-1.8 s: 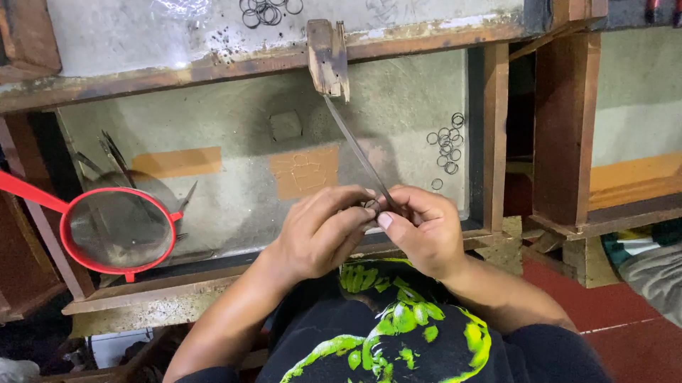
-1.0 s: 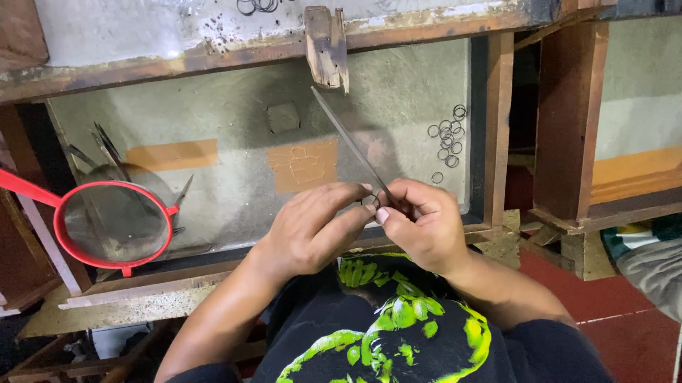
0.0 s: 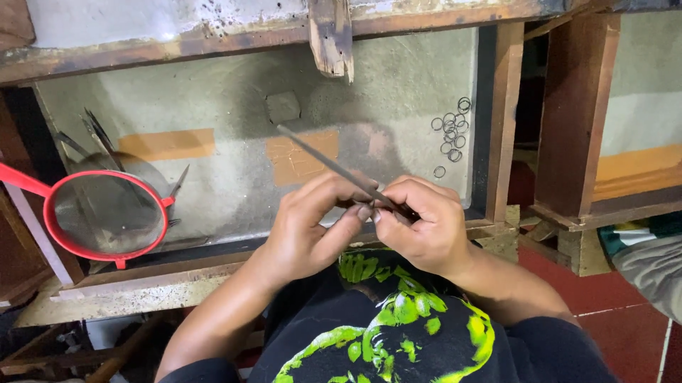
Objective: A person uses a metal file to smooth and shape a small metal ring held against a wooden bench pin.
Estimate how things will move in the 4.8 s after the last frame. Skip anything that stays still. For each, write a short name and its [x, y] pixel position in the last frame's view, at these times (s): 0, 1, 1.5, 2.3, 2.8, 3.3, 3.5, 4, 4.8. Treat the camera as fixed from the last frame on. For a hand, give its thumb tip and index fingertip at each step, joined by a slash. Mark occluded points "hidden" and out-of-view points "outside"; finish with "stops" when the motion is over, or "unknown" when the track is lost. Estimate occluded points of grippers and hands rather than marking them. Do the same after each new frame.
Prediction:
long metal file: [343, 172] [341, 183] [352, 171] [383, 147] [383, 129] [396, 131] [395, 131] [387, 114] [383, 117]
small metal ring: [372, 209] [375, 211] [375, 207] [384, 192] [380, 180] [355, 98] [351, 84] stops
left hand: [364, 207]/[366, 200] [363, 210]/[368, 210] [363, 200]/[368, 194] [376, 193]/[379, 172] [369, 171]/[371, 161] [354, 102]/[361, 103] [353, 84]/[361, 92] [350, 83]/[357, 93] [346, 86]/[354, 95]
right hand: [373, 205]/[376, 213] [376, 209]/[383, 215] [382, 206]/[383, 211] [386, 198]/[388, 196] [387, 180]/[386, 177] [410, 170]/[406, 157] [408, 167]/[407, 154] [405, 149]/[401, 130] [400, 147]/[400, 133]

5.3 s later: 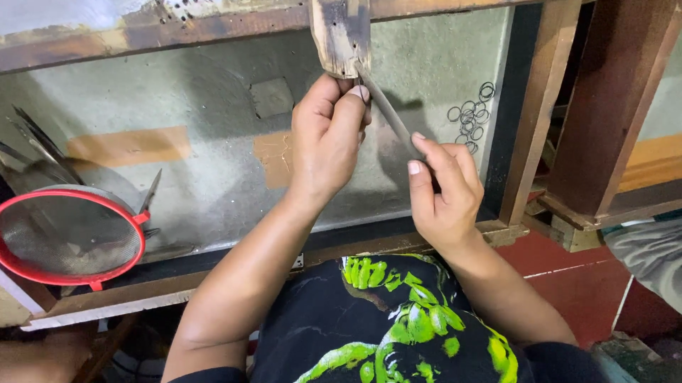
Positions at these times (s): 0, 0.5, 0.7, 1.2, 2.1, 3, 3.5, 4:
long metal file: [396, 124] [407, 128] [384, 113] [372, 97] [374, 81] [370, 76] [374, 78] [372, 98]
small metal ring: [360, 87] [353, 110] [363, 118] [366, 125] [321, 101] [313, 107] [320, 108] [325, 107]
left hand: [358, 92]/[367, 107] [351, 111]/[366, 117] [360, 117]/[375, 122] [359, 126]/[372, 124] [312, 109]/[327, 115] [302, 112]/[321, 118] [309, 109]/[324, 118] [315, 110]/[330, 121]
right hand: [419, 159]/[415, 136] [413, 173]/[411, 151] [395, 156]/[378, 138] [375, 157]/[357, 145] [368, 119]/[351, 110] [362, 119]/[348, 114] [366, 116]/[353, 113] [363, 143]/[352, 139]

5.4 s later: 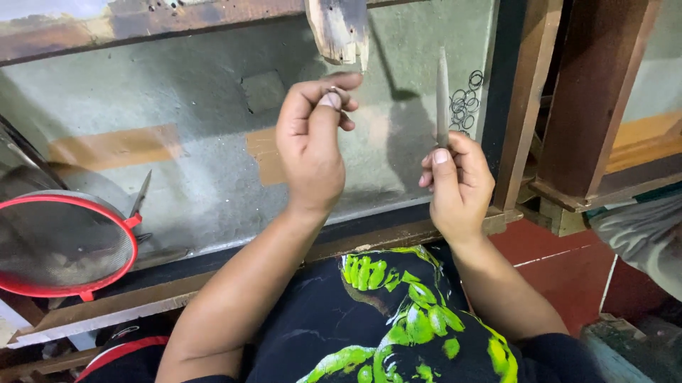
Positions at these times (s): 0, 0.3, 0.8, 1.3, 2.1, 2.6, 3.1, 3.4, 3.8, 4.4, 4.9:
long metal file: [442, 117] [431, 125] [417, 122] [397, 108] [395, 100] [383, 94] [398, 106] [403, 114] [409, 118] [416, 120] [414, 129]
small metal ring: [335, 94] [363, 86] [360, 75] [360, 76] [364, 76] [358, 68] [360, 70] [363, 72] stops
left hand: [330, 96]/[345, 99] [359, 86]/[371, 98] [349, 83]/[360, 96] [351, 76]/[363, 88] [352, 75]/[362, 88] [356, 75]/[355, 99] [355, 76]/[355, 103] [354, 74]/[347, 109] [353, 78]/[361, 98] [354, 81]/[362, 96] [353, 80]/[346, 111]
right hand: [443, 152]/[437, 136] [436, 157]/[430, 144] [424, 161]/[425, 135] [414, 145]/[413, 116] [414, 141]/[416, 115] [406, 138]/[403, 113] [422, 150]/[424, 123] [425, 154]/[427, 136] [426, 157]/[423, 141] [430, 153]/[428, 142] [432, 171]/[429, 155]

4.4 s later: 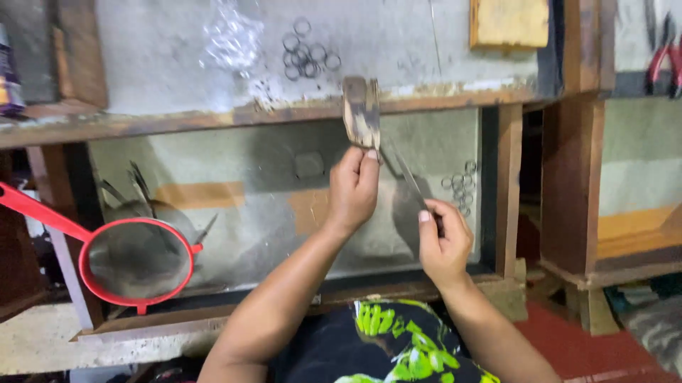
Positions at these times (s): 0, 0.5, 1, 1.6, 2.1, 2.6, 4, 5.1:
left hand: [370, 156]/[376, 167] [369, 155]/[364, 175] [370, 155]/[366, 175] [370, 154]/[376, 169] [370, 155]/[375, 170] [370, 155]/[376, 170] stops
right hand: [427, 211]/[425, 202] [428, 224]/[426, 213] [430, 226]/[428, 214] [432, 223]/[428, 215] [430, 222]/[427, 214] [430, 223]/[428, 214] [435, 216]/[434, 207] [420, 215]/[418, 205]

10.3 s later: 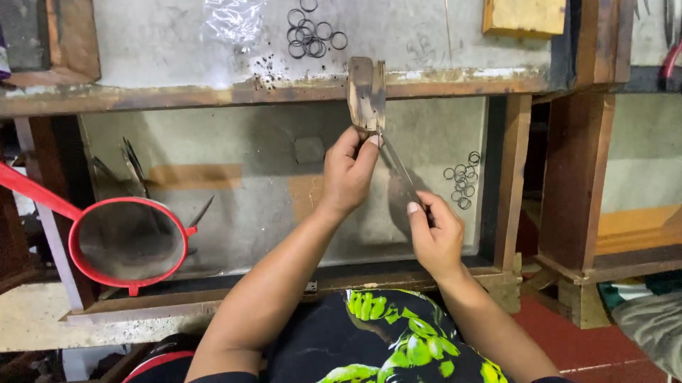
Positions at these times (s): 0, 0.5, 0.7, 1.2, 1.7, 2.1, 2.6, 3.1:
long metal file: [403, 176] [405, 178] [405, 178] [404, 181] [429, 198] [436, 226] [439, 234] [455, 292]
small metal ring: [379, 139] [379, 140] [380, 140] [378, 141] [377, 142] [383, 170] [353, 156] [362, 180]
left hand: [373, 139]/[375, 150] [374, 139]/[375, 150] [374, 140]/[375, 151] [373, 141]/[372, 152] [374, 141]/[367, 158] [375, 171]/[367, 180] [353, 173]/[354, 157] [327, 177]/[386, 186]
right hand: [416, 205]/[415, 196] [415, 205]/[414, 196] [415, 205]/[414, 195] [413, 206]/[415, 193] [438, 236]/[437, 212] [442, 268]/[440, 250] [451, 250]/[442, 236] [381, 203]/[379, 165]

